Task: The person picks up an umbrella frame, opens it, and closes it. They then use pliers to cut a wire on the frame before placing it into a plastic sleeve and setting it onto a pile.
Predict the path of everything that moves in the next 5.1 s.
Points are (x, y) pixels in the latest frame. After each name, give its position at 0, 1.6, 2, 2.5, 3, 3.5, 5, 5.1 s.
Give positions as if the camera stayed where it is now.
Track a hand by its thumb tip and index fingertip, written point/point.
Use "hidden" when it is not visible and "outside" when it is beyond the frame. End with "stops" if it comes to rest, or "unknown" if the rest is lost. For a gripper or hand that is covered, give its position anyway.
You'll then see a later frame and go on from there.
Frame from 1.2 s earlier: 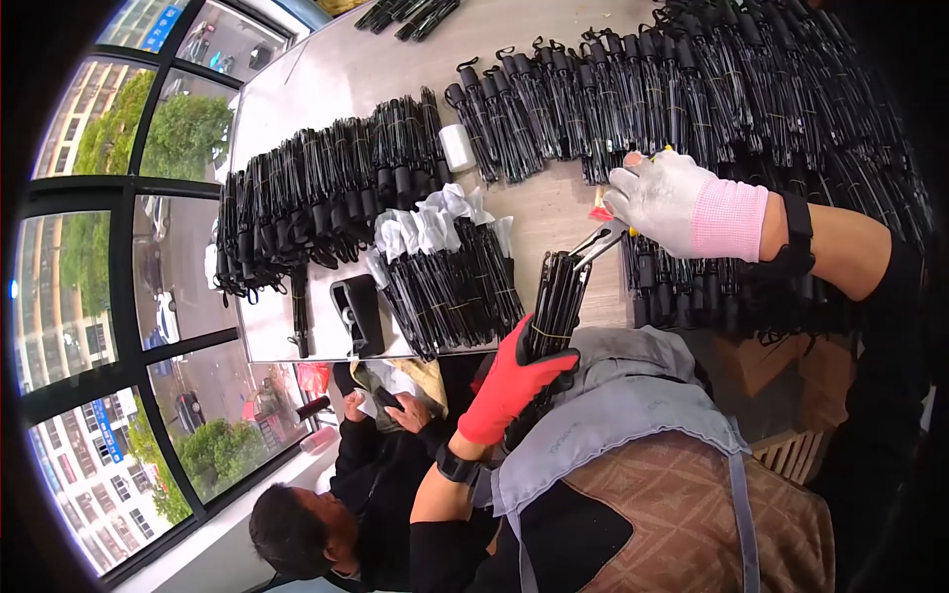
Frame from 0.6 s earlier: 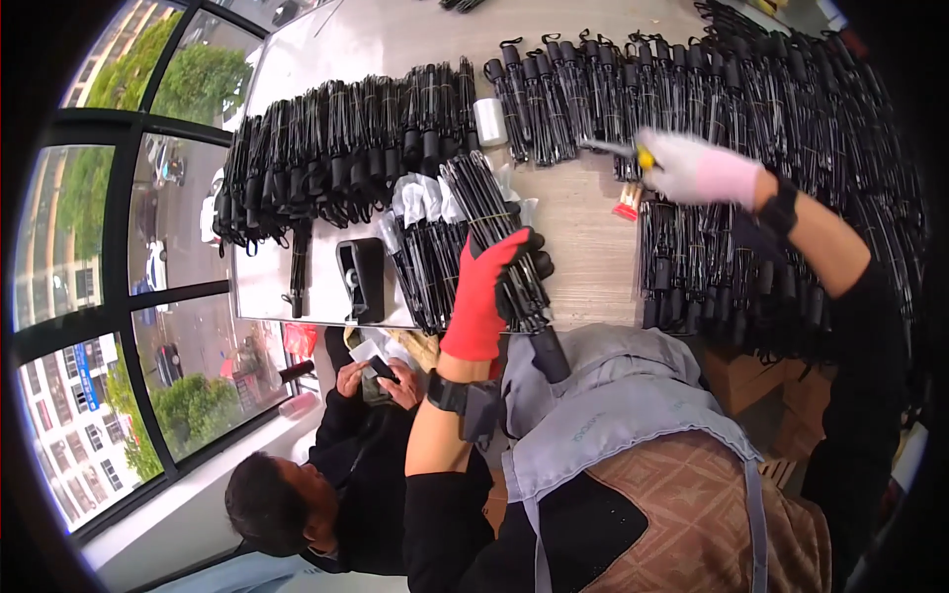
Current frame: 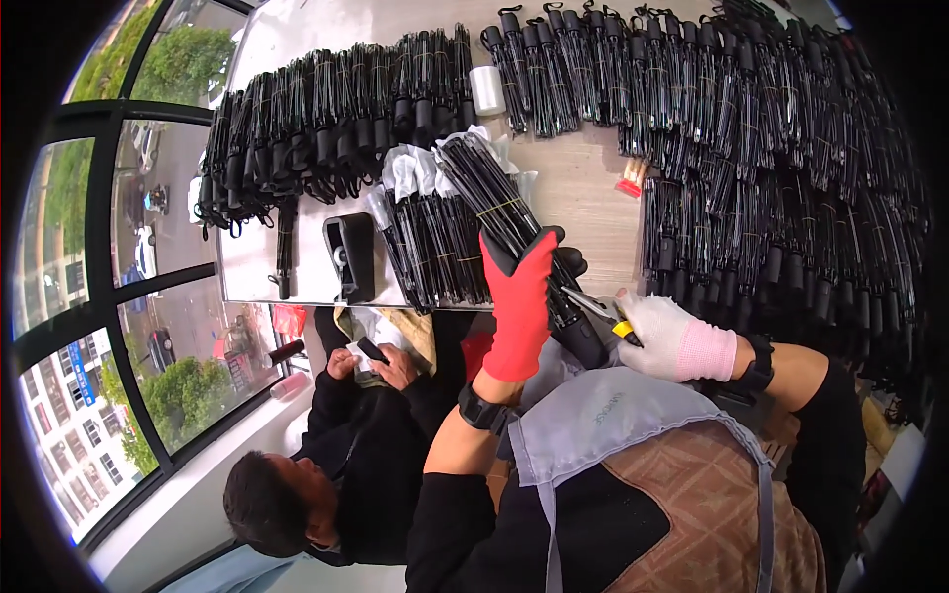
yellow-handled pliers: (611, 316) (608, 246) stops
black folding umbrella frame: (516, 245) (325, 260) stops
black folding umbrella frame: hidden hidden (652, 95) outside (549, 99) (528, 124) (549, 88) (544, 71)
black folding umbrella frame: hidden hidden (556, 73) (519, 79) hidden hidden hidden hidden
left hand: (548, 237)/(534, 224) (571, 206)/(553, 186) (639, 114)/(614, 52) (583, 178)/(554, 132) (589, 91)/(580, 80) (537, 94)/(546, 74) (532, 54)/(585, 42) (522, 38)/(584, 29)
right hand: (626, 343)/(626, 307) (617, 62)/(616, 69) (685, 95)/(661, 87) outside (639, 178)/(625, 156) (622, 222)/(616, 211) (641, 208)/(641, 171) (634, 198)/(639, 163)

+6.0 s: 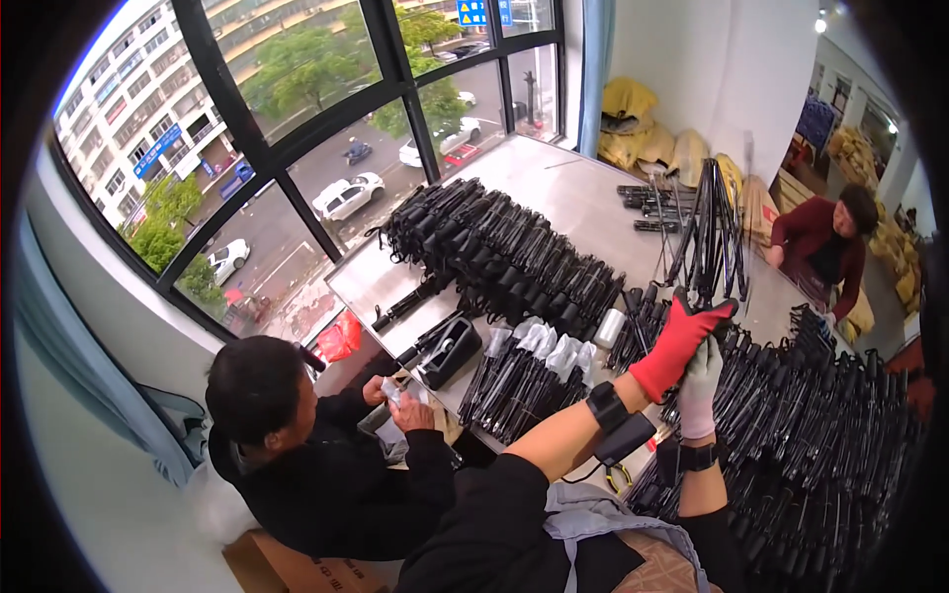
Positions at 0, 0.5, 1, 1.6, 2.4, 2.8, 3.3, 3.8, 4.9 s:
black folding umbrella frame: (709, 274) (705, 185) (674, 288) (692, 298) (695, 216) (674, 304) (698, 300) (678, 354) (584, 410)
left hand: (722, 302)/(721, 305) (709, 312)/(708, 316) (591, 150)/(624, 157) (721, 288)/(718, 289) (703, 337)/(703, 339) (622, 179)/(658, 194) (702, 280)/(714, 288) (677, 375)/(682, 362) (580, 418)/(583, 416)
right hand: (700, 336)/(693, 326) (689, 351)/(682, 333) (706, 468)/(686, 468) (705, 380)/(691, 372) (684, 380)/(679, 369) (687, 481)/(672, 488) (687, 406)/(707, 375) (727, 389)/(728, 362) (610, 476)/(616, 469)

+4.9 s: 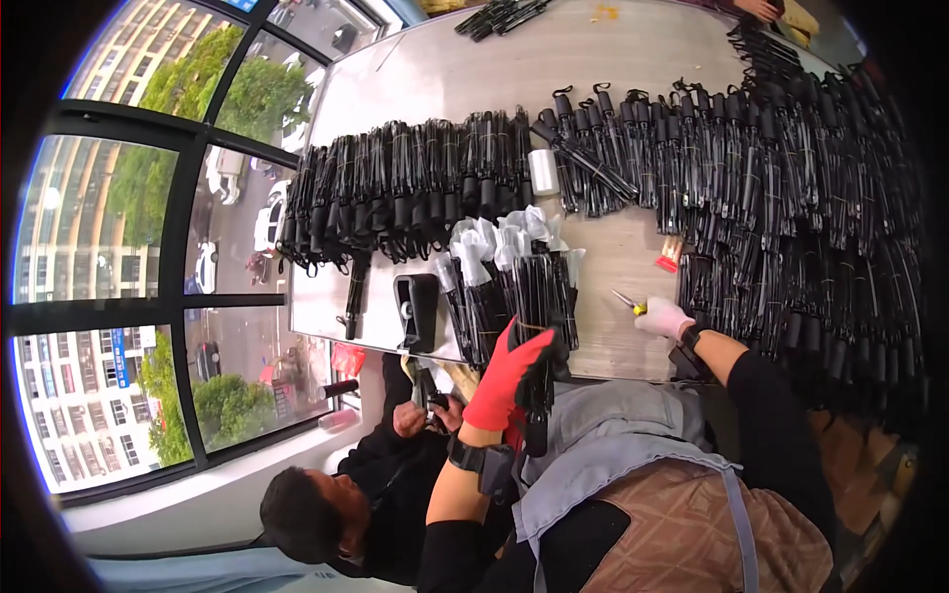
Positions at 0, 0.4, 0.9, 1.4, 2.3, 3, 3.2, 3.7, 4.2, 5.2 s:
yellow-handled pliers: (635, 307) (669, 270) (667, 282) (658, 244) (621, 377) (637, 308) (649, 315) stops
black folding umbrella frame: (537, 348) (586, 358) (592, 361) (547, 326) (555, 318) (372, 295) (372, 287) (399, 307) stops
black folding umbrella frame: (584, 160) (584, 160) (584, 160) (584, 160) (584, 160) (584, 160) (584, 160) (596, 166) (644, 237) (592, 259)
left hand: (553, 331)/(558, 321) (611, 368)/(613, 347) (622, 373)/(618, 352) (560, 304)/(565, 296) (583, 324)/(554, 297) (378, 313)/(358, 302) (376, 304)/(356, 297) (560, 211)/(557, 171) (656, 256)/(641, 201) (604, 246)/(622, 242)
right hand: (644, 322)/(646, 309) (698, 275)/(683, 250) (692, 265)/(688, 251) (673, 270)/(673, 253) (640, 402)/(643, 369) (645, 318)/(651, 305) (620, 214)/(626, 192) (651, 180)/(646, 160) (662, 231)/(660, 214) (766, 273)/(736, 262)

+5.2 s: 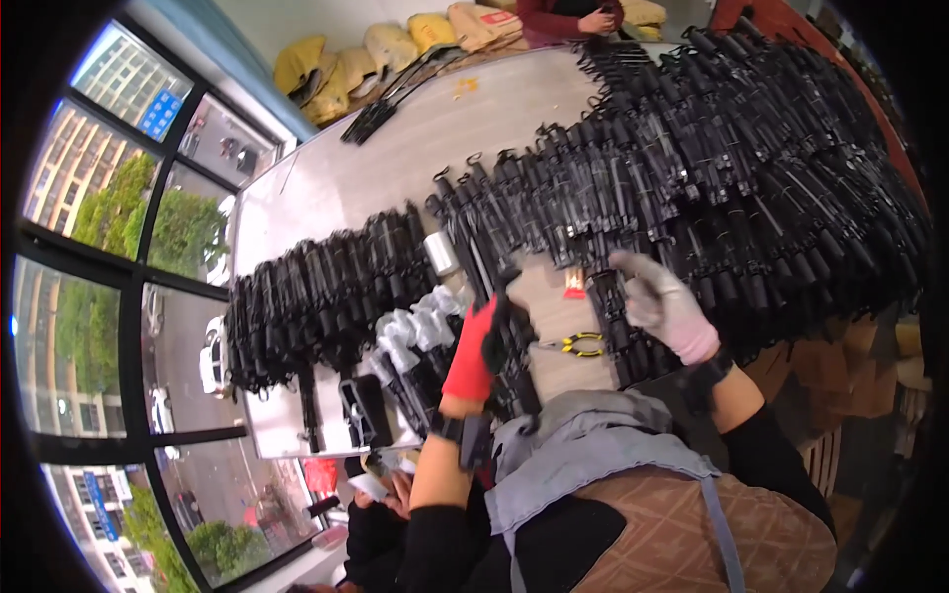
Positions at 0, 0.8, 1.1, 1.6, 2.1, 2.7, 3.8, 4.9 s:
black folding umbrella frame: (494, 314) (454, 256) (432, 182) (345, 128) (406, 252) (466, 183) (416, 194) (466, 284)
left hand: (497, 299)/(514, 291) (449, 243)/(477, 226) (450, 195)/(463, 183) (477, 186)/(476, 186) (212, 261)/(245, 194) (455, 165)/(487, 165) (268, 263)/(293, 225) (498, 299)/(482, 284)
right hand: (642, 260)/(612, 263) (533, 319)/(527, 326) (513, 260)/(505, 270) (501, 231)/(477, 225) (638, 304)/(622, 311) (555, 255)/(537, 242) (625, 310)/(611, 320) (500, 270)/(462, 218)

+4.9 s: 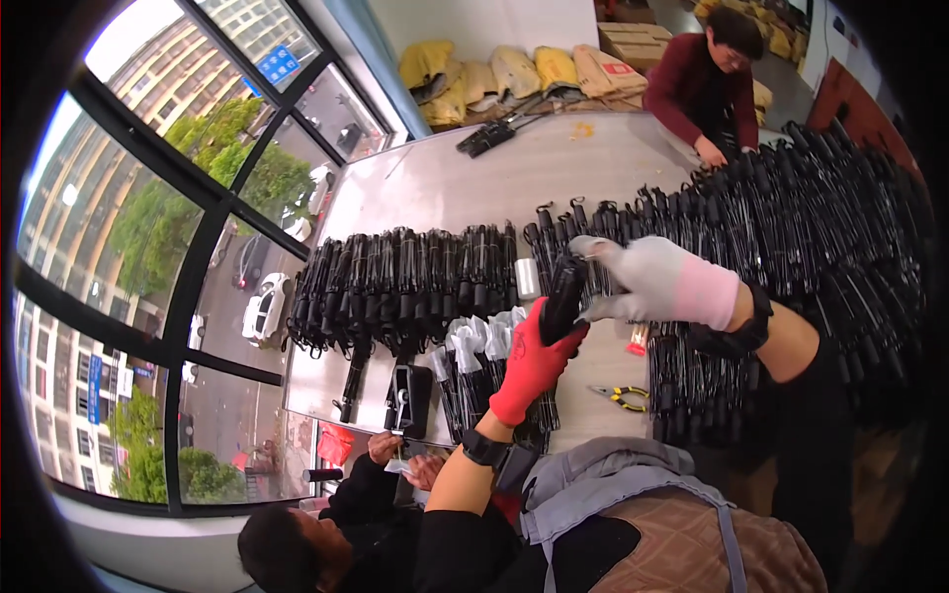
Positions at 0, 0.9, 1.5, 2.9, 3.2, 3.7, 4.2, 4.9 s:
yellow-handled pliers: (623, 394) (615, 396) (650, 361) (597, 426) (596, 424) (584, 422) (632, 383) (633, 400)
black folding umbrella frame: (560, 304) (529, 414) (584, 432) (531, 395) (528, 387) (529, 387) (372, 393) (391, 382)
left hand: (582, 325)/(571, 309) (543, 391)/(547, 391) (610, 434)/(611, 425) (547, 381)/(548, 375) (548, 375)/(541, 372) (547, 377)/(538, 372) (375, 408)/(359, 402) (422, 387)/(415, 379)
right hand: (598, 297)/(579, 246) (626, 410)/(627, 392) (677, 361)/(664, 344) (610, 444)/(607, 422) (613, 443)/(613, 415) (606, 443)/(605, 425) (632, 398)/(643, 389) (627, 293)/(634, 284)

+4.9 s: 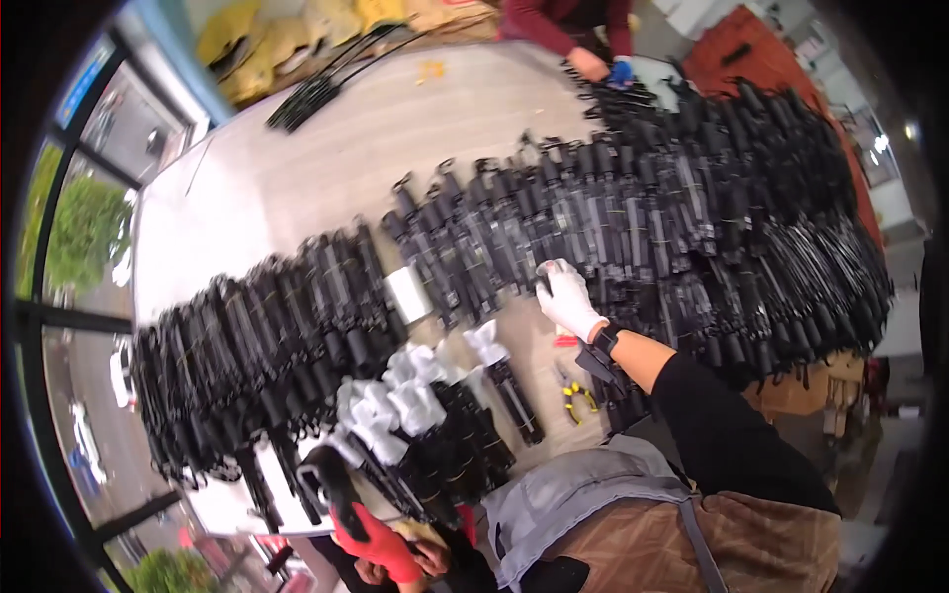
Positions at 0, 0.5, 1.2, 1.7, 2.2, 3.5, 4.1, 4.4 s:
black folding umbrella frame: hidden (674, 217) (692, 224) (632, 323) (571, 358) (588, 414) (582, 398) (553, 367)
left hand: (354, 504)/(340, 497) (609, 360)/(606, 340) (710, 226)/(692, 199) (660, 327)/(645, 282) (594, 346)/(586, 333) (604, 423)/(588, 398) (567, 428)/(602, 322) (547, 370)/(589, 282)
right hand: (545, 281)/(549, 266) (651, 251)/(664, 234) (719, 298)/(722, 260) (658, 412)/(644, 410) (651, 365)/(651, 341) (754, 290)/(752, 306) (652, 418)/(635, 385) (646, 413)/(626, 403)

